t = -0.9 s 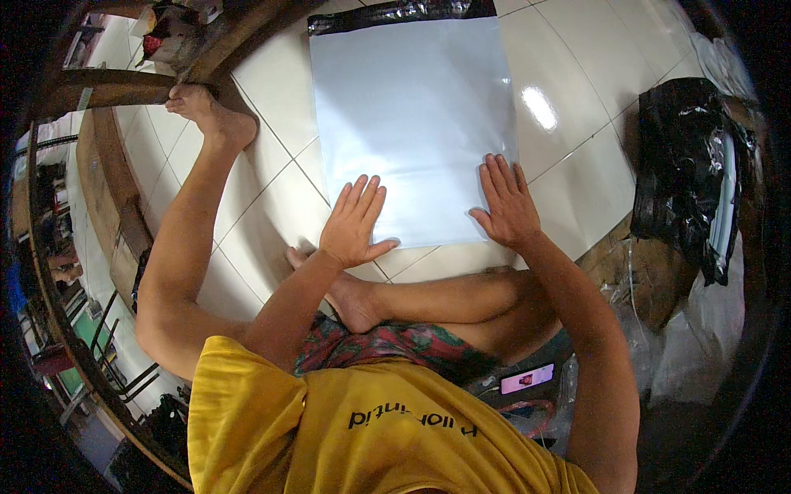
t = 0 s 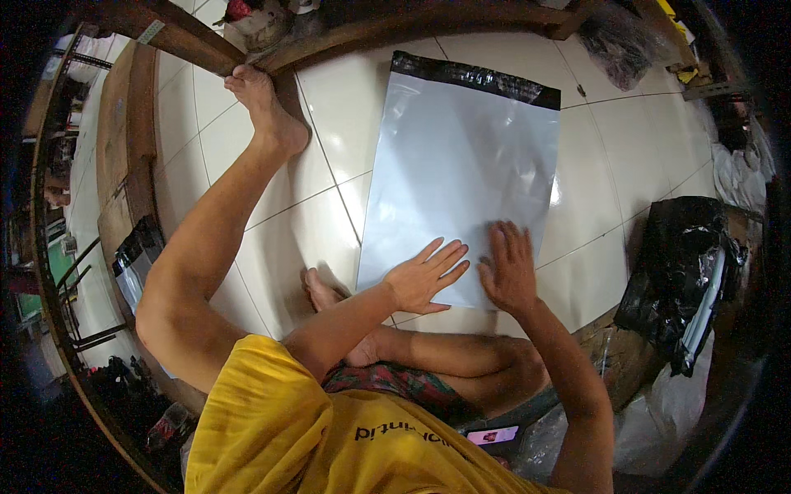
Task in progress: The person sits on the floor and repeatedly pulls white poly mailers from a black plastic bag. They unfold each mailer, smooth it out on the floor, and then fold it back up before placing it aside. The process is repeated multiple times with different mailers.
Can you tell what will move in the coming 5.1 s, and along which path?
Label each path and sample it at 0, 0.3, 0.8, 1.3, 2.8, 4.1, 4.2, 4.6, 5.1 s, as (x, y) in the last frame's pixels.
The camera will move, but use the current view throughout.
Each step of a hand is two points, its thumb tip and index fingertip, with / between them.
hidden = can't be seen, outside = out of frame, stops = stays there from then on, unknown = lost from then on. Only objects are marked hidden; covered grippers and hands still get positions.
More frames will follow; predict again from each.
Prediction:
left hand: (447, 310)/(465, 262) (442, 318)/(456, 271) (444, 320)/(465, 275) (445, 322)/(453, 285) (447, 313)/(463, 264) (482, 324)/(508, 290) stops
right hand: (481, 267)/(495, 228) (392, 283)/(366, 254) (397, 154)/(375, 123) (421, 262)/(410, 245) (506, 215)/(501, 197) (522, 136)/(520, 126) (523, 137)/(521, 126) (505, 246)/(504, 225) (533, 136)/(528, 116)

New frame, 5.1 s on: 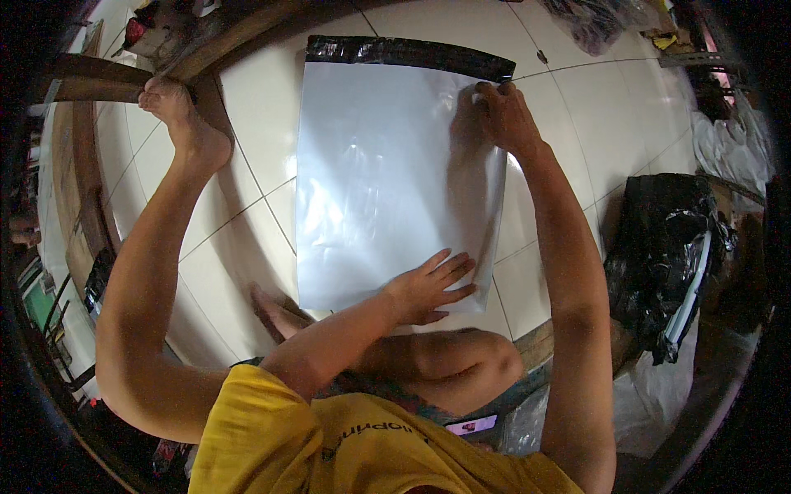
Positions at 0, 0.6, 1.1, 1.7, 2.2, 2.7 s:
left hand: (444, 317)/(474, 286) (444, 320)/(474, 289) (431, 329)/(461, 291) (406, 310)/(424, 288) (406, 315)/(429, 292) (411, 309)/(429, 291)
right hand: (485, 113)/(479, 91) (449, 126)/(443, 102) (452, 98)/(449, 73) (393, 261)/(387, 242) (385, 92)/(380, 75) (346, 239)/(331, 224)

